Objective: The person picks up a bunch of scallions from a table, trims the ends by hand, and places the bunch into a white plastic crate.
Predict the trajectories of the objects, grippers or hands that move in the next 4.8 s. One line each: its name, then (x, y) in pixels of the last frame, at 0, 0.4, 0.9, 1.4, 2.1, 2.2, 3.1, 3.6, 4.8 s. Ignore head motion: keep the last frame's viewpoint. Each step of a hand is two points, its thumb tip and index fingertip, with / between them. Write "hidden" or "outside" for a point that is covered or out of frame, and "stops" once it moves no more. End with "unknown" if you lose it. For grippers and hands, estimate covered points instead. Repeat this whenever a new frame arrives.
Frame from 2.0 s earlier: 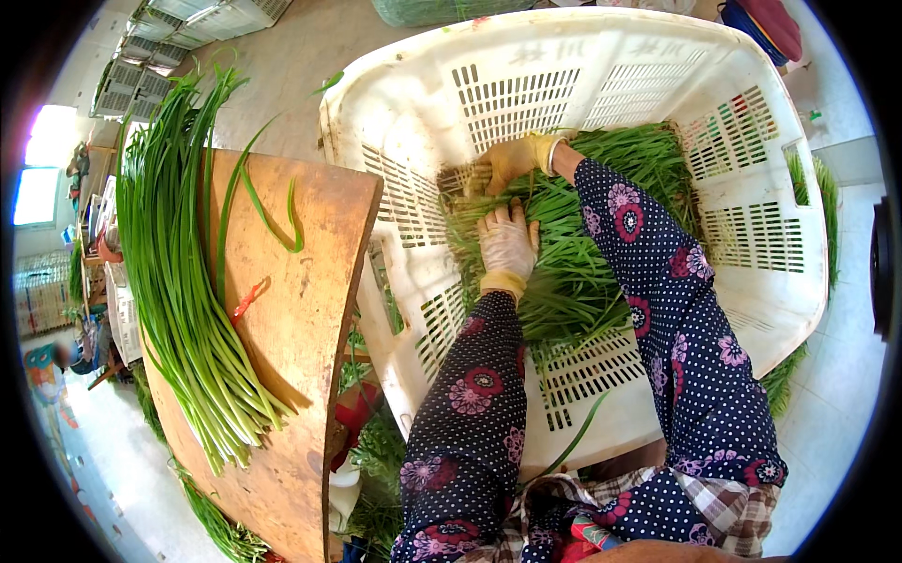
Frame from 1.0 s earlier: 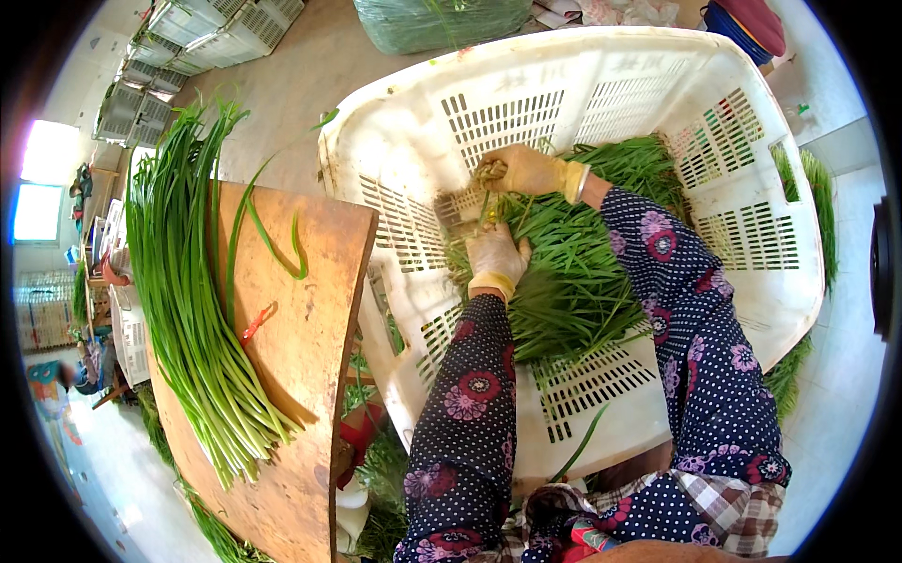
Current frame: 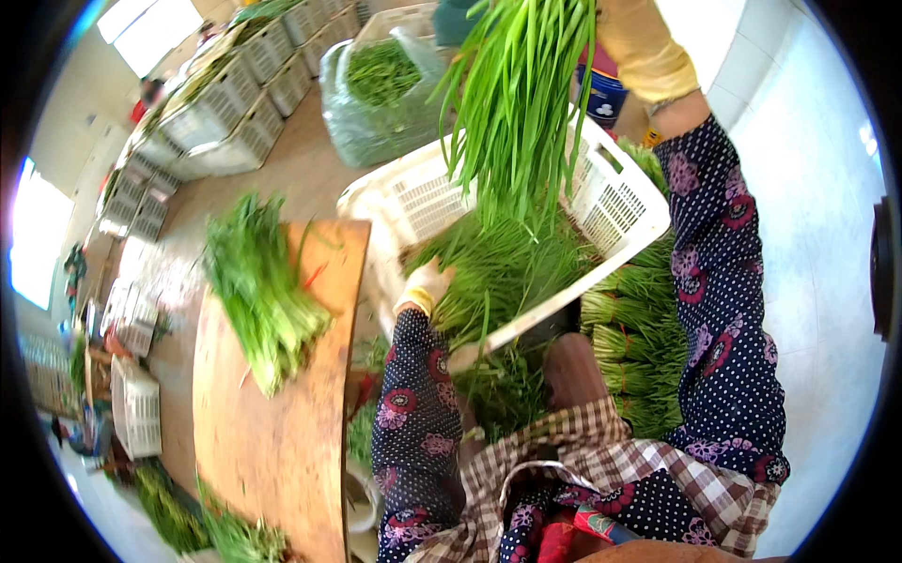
bunch of green scallions: (524, 91) (399, 354) (346, 474) (372, 462) (297, 464) (295, 481) (213, 458) (200, 484) (269, 543)
left hand: (453, 268)/(434, 256) (470, 488)/(456, 424) (345, 488)/(345, 441) (380, 471)/(384, 440) (342, 474)/(326, 459) (269, 479)/(255, 459) (134, 413)/(119, 408) (119, 463)/(111, 454) unknown

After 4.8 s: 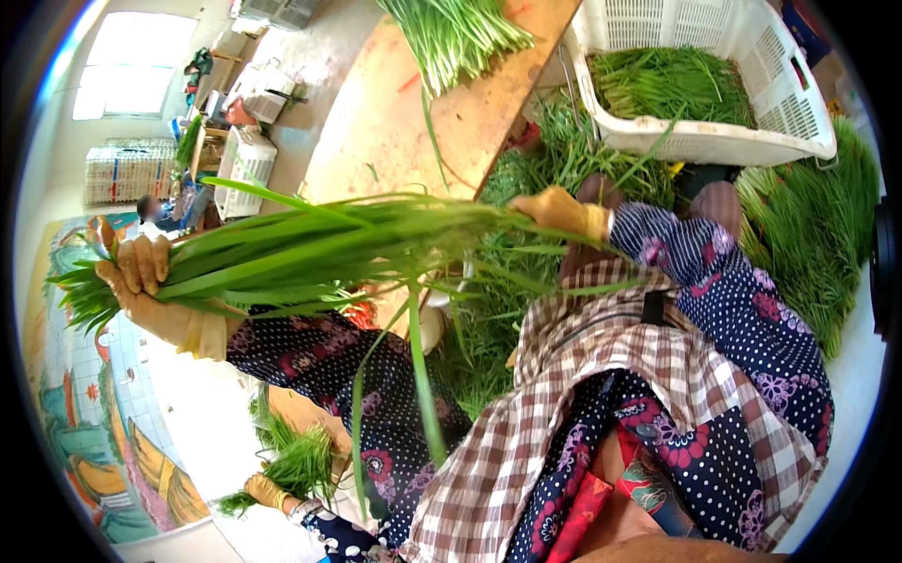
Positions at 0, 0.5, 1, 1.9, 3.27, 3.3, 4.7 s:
bunch of green scallions: (303, 246) (292, 216) (386, 187) (446, 171) (435, 186) (436, 186) (453, 173)
left hand: (98, 269)/(111, 246) (104, 198)/(113, 151) (218, 153)/(232, 152) (305, 148)/(318, 148) (308, 157)/(321, 151) (309, 157)/(321, 151) (322, 165)/(335, 157)
right hand: (513, 222)/(513, 209) (532, 166)/(476, 95) (485, 233)/(465, 230) (582, 200)/(566, 209) (531, 229)/(516, 171) (523, 238)/(503, 178) (549, 215)/(560, 229)

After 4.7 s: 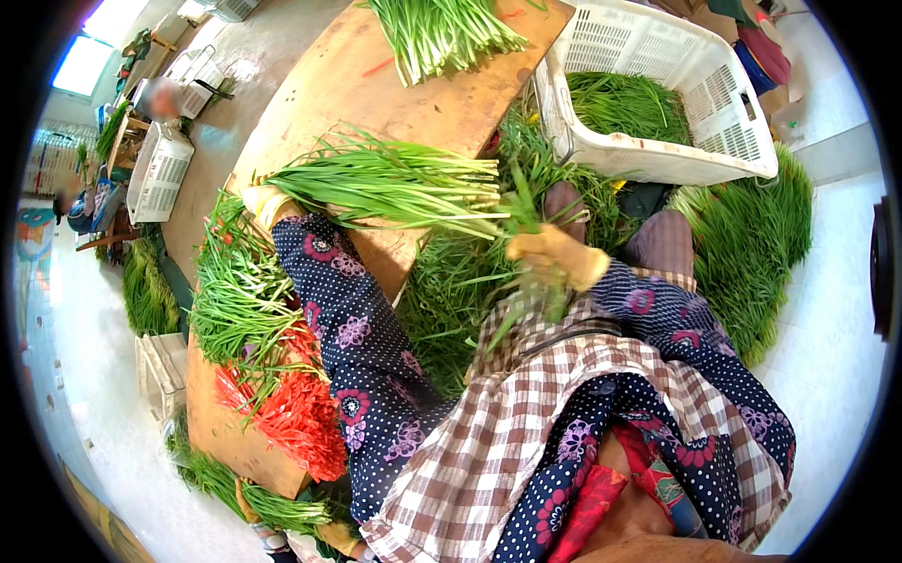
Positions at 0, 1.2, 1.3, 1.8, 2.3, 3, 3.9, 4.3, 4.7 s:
bunch of green scallions: (388, 183) (367, 184) (367, 184) (367, 184) (367, 184) (367, 184) (368, 193) (364, 188) (353, 193)
left hand: (245, 169)/(259, 159) (260, 222)/(273, 208) (334, 265)/(350, 259) (423, 265)/(436, 242) (390, 250)/(407, 253) (416, 235)/(431, 233) (415, 234)/(430, 231) (416, 236)/(433, 231) (408, 235)/(436, 236)
right hand: (518, 243)/(528, 258) (437, 243)/(431, 245) (449, 269)/(441, 278) (464, 279)/(462, 286) (524, 322)/(519, 331) (466, 216)/(473, 213) (457, 265)/(478, 249) (441, 248)/(454, 232) (434, 238)/(448, 228)

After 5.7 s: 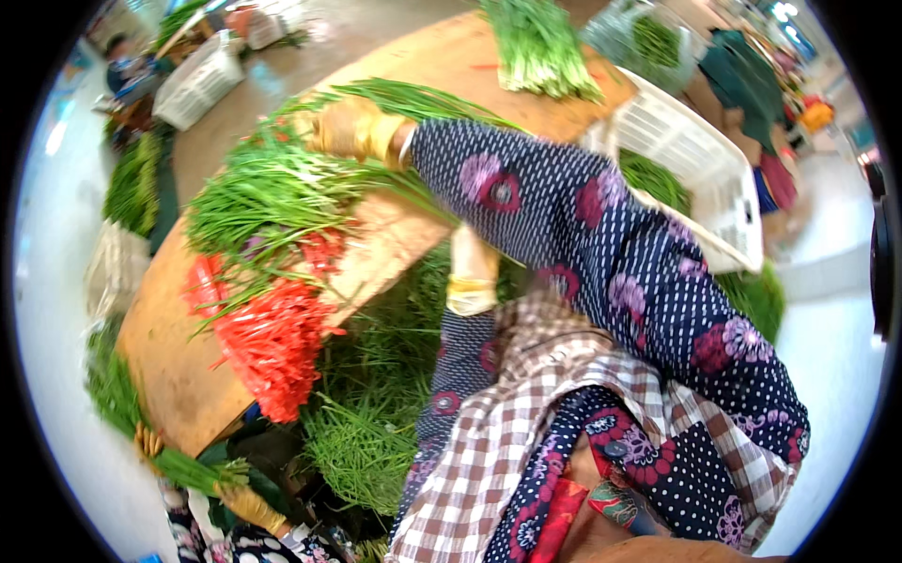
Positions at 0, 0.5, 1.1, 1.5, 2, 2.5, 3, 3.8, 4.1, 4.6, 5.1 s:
bunch of green scallions: (402, 141) (448, 151) (458, 146) (455, 142) (469, 140) (456, 142) (450, 148) (445, 142) (433, 150) (423, 122) (446, 143)
left hand: (476, 208)/(489, 206) (484, 201)/(494, 205) (488, 198)/(493, 202) (493, 193)/(498, 199) (487, 184)/(514, 185) (480, 191)/(495, 187) (470, 201)/(486, 193) (477, 200)/(485, 192) (480, 206)/(485, 203) (480, 204)/(485, 196) (482, 193)/(490, 190)
right hand: (309, 146)/(326, 137) (528, 219)/(541, 208) (514, 241)/(519, 235) (509, 184)/(517, 179) (516, 190)/(514, 195) (585, 152)/(575, 165) (562, 213)/(565, 205) (511, 203)/(520, 202) (609, 10)/(532, 43) (302, 185)/(319, 176) (523, 188)/(524, 183)

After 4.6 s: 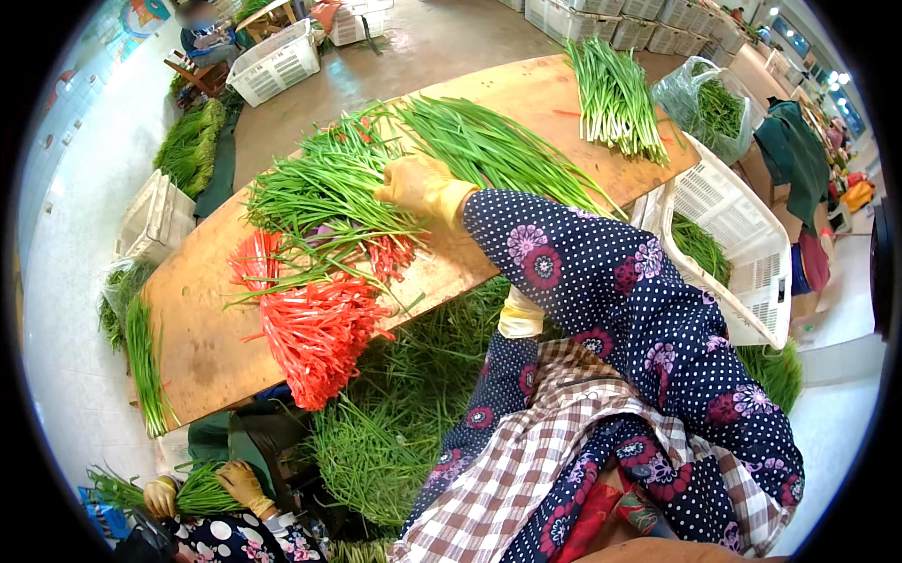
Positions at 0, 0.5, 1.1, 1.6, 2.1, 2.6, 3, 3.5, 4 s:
bunch of green scallions: (500, 158) (516, 182) (509, 183) (516, 184) (515, 182) (523, 185) (509, 186) (516, 184) (518, 182)
left hand: (538, 244)/(543, 238) (542, 234)/(549, 233) (542, 240)/(542, 237) (539, 234)/(542, 236) (536, 234)/(537, 232) (534, 233)/(535, 236) (524, 233)/(525, 233) (524, 232)/(530, 237) (530, 230)/(535, 238)
right hand: (377, 193)/(394, 188) (582, 236)/(582, 232) (566, 259)/(574, 264) (616, 278)/(611, 258) (587, 320)/(588, 316) (580, 317)/(580, 315) (580, 307)/(582, 296) (570, 318)/(574, 325) (556, 281)/(558, 290)

